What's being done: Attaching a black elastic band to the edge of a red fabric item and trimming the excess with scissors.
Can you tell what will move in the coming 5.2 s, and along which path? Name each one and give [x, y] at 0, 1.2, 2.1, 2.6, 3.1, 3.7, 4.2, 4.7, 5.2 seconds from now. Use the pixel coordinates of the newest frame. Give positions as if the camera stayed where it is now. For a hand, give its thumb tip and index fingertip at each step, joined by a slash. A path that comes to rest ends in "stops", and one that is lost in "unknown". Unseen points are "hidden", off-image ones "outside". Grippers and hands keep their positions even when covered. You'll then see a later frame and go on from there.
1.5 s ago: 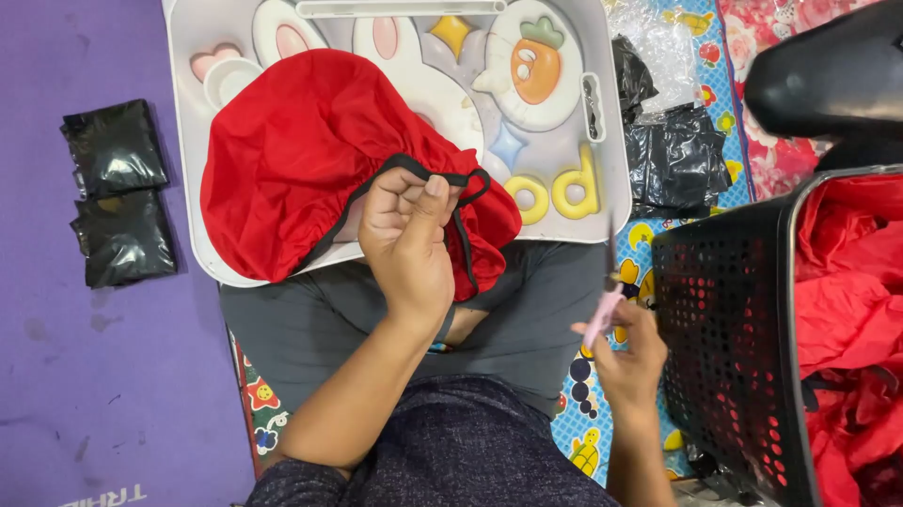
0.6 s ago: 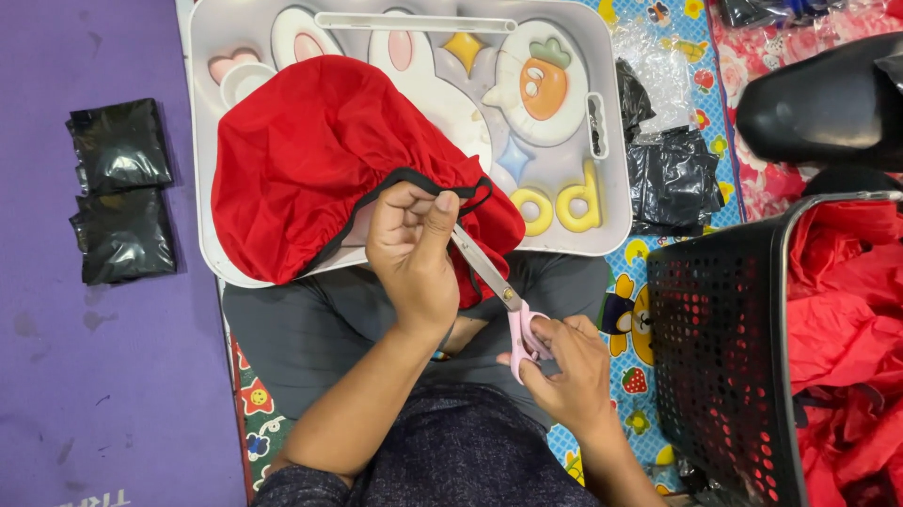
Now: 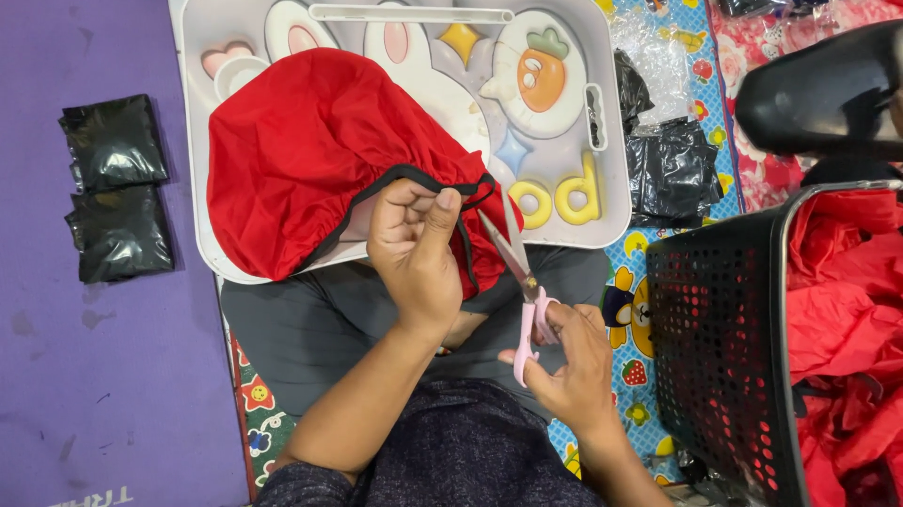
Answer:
red fabric cover with black elastic trim: [334, 146] [336, 146] [337, 148] [335, 149] [357, 145] [353, 147] [351, 141] [380, 129] [378, 131]
pink-handled scissors: [531, 286] [520, 278] [518, 275] [526, 277] [646, 279] [587, 334] hidden hidden hidden
left hand: [450, 199]/[439, 192] [447, 192]/[435, 189] [447, 192]/[436, 189] [441, 187]/[432, 185] [434, 176]/[420, 169] [433, 159]/[423, 145] [412, 165]/[409, 138] [343, 148]/[333, 149] [237, 156]/[223, 134]
right hand: [502, 354]/[534, 314] [515, 324]/[531, 311] [513, 318]/[527, 301] [508, 321]/[527, 310] [600, 315]/[621, 310] [579, 356]/[583, 356] [582, 251]/[599, 246] [526, 174]/[544, 160] [531, 187]/[545, 184]

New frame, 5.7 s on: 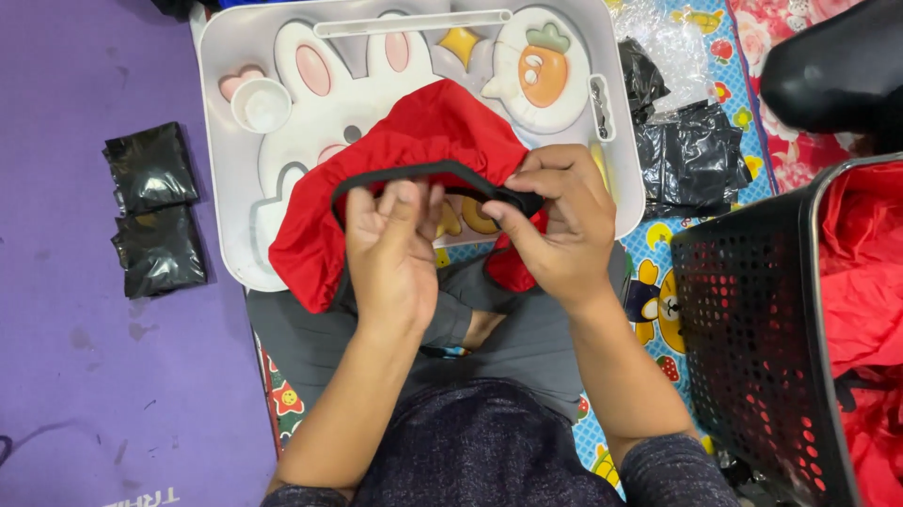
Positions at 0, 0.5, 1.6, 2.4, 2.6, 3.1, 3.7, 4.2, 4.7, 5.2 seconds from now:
red fabric cover with black elastic trim: [402, 145] [387, 156] [377, 146] [371, 147] [365, 161] [397, 137] [359, 164] [369, 165] [374, 160] [373, 158]
left hand: [409, 180]/[388, 157] [431, 187]/[433, 191] [426, 172]/[416, 170] [410, 179]/[407, 169] [450, 209]/[436, 214] [425, 158]/[429, 151] [482, 199]/[442, 159] [489, 200]/[477, 152] [486, 196]/[475, 158] [470, 189]/[455, 153]
right hand: [487, 196]/[508, 179] [470, 210]/[485, 197] [471, 168]/[479, 159] [485, 166]/[502, 162] [500, 158]/[497, 149] [505, 201]/[527, 191] [505, 202]/[527, 180] [508, 192]/[503, 172] [501, 173]/[508, 164] [485, 204]/[499, 198]

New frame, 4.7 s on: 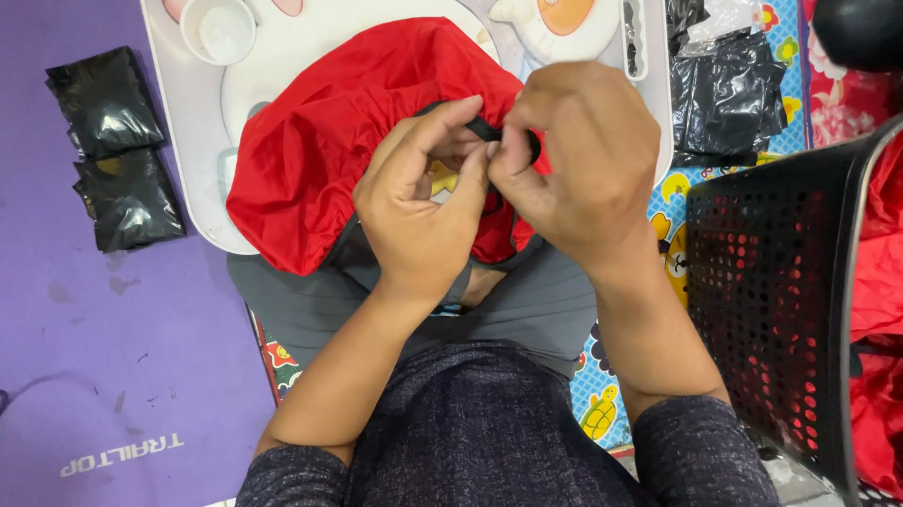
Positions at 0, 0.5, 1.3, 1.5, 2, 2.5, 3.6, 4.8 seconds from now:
left hand: [488, 153]/[474, 107] [469, 144]/[451, 100] [452, 160]/[442, 116] [433, 149]/[428, 124] [444, 156]/[421, 111] [469, 165]/[450, 128] [472, 160]/[447, 130] [495, 147]/[479, 106]
right hand: [506, 125]/[513, 115] [488, 161]/[503, 155] [495, 151]/[510, 156] [501, 154]/[530, 176] [503, 160]/[495, 156] [490, 159]/[493, 144] [492, 145]/[492, 141] [545, 128]/[531, 122]

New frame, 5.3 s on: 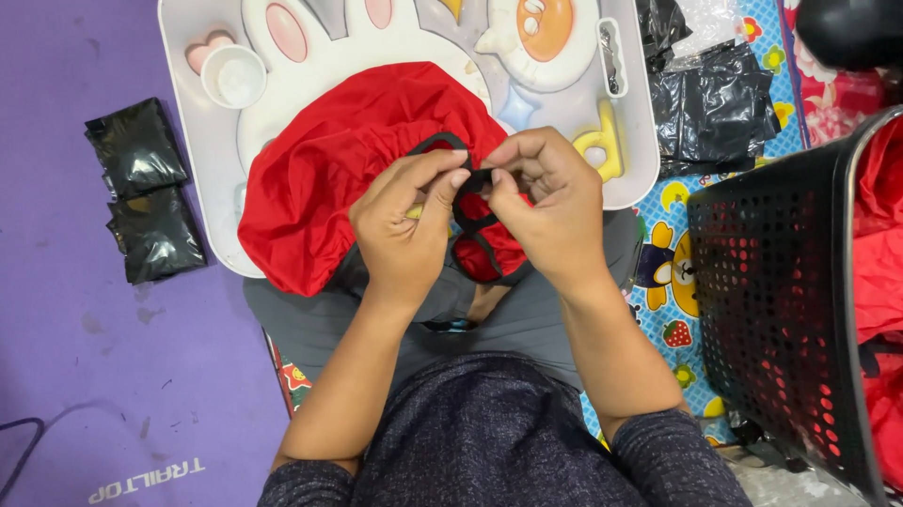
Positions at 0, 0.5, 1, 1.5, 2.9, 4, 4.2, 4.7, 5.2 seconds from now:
red fabric cover with black elastic trim: [358, 144] [346, 154] [332, 167] [327, 167] [317, 176] stops
pink-handled scissors: hidden hidden [632, 298] [627, 313] [546, 251] [543, 251] [542, 251] [542, 247] [577, 247]
left hand: [468, 166]/[466, 155] [480, 179]/[461, 148] [471, 155]/[450, 137] [456, 148]/[439, 150] [457, 171]/[445, 176] [450, 174]/[451, 178] [452, 177]/[450, 181] [461, 187]/[453, 185] [461, 180]/[444, 178]
right hand: [496, 175]/[493, 160] [567, 162]/[578, 150] [616, 323]/[630, 311] [613, 341]/[613, 336] [536, 311]/[558, 286] [541, 304]/[554, 273] [533, 304]/[550, 274] [538, 298]/[552, 274] [543, 301]/[563, 272]

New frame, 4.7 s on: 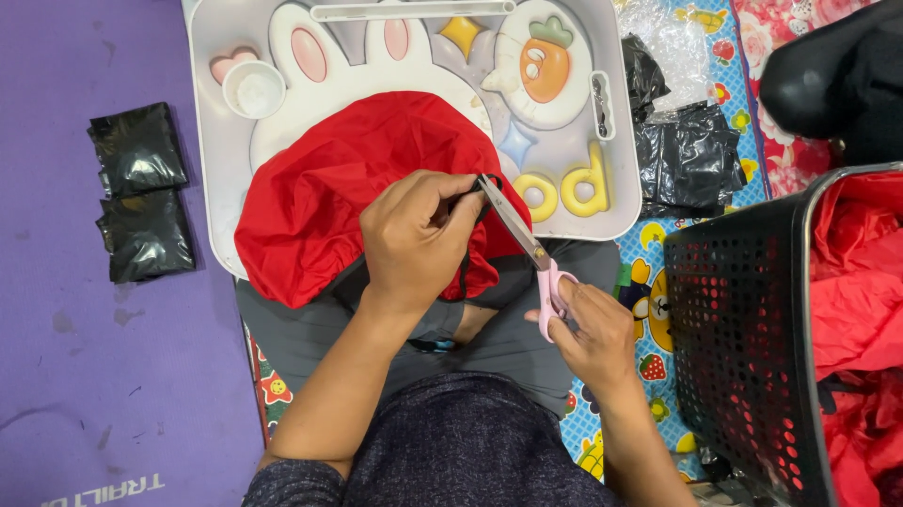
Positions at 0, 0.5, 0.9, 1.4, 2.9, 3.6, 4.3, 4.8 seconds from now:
red fabric cover with black elastic trim: [360, 168] [357, 170] [359, 166] [360, 166] [360, 169] [367, 163] [414, 96] [433, 98]
pink-handled scissors: [540, 258] [572, 259] [538, 265] [536, 265] [535, 265] [617, 265] [598, 341] hidden
left hand: [480, 188]/[475, 184] [482, 181]/[468, 177] [471, 180]/[474, 180] [465, 182]/[470, 185] [469, 184]/[473, 181] [473, 177]/[468, 156] [448, 141]/[443, 117] [475, 151]/[457, 138]
right hand: [534, 306]/[549, 282] [539, 309]/[559, 281] [533, 314]/[549, 294] [537, 316]/[545, 297] [534, 314]/[549, 296] [580, 314]/[600, 285] [591, 366]/[595, 371] [629, 298]/[637, 303]

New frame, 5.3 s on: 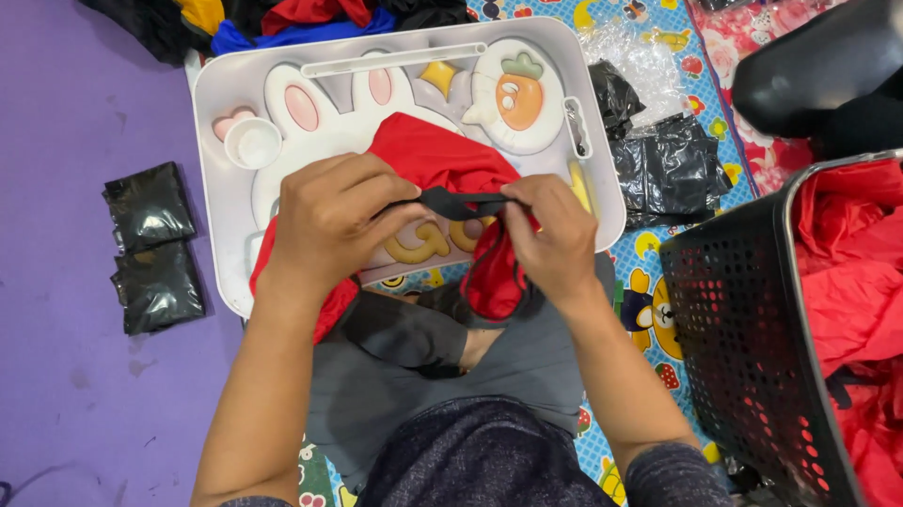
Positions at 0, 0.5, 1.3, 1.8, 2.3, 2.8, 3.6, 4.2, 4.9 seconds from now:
red fabric cover with black elastic trim: [420, 162] [426, 157] [375, 188] [364, 181] [363, 183] [402, 152] [405, 161] [397, 169] [390, 174]
left hand: [426, 193]/[412, 196] [431, 186]/[423, 195] [440, 212]/[422, 179] [441, 195]/[417, 166] [438, 192]/[422, 186] [444, 191]/[418, 175] [404, 182]/[377, 170] [437, 200]/[406, 189] [428, 201]/[409, 200]
right hand: [510, 196]/[504, 193] [501, 201]/[511, 162] [464, 215]/[460, 199] [508, 180]/[495, 188] [479, 209]/[473, 195] [508, 196]/[495, 189] [502, 221]/[496, 205] [460, 220]/[487, 201] [483, 220]/[483, 209]

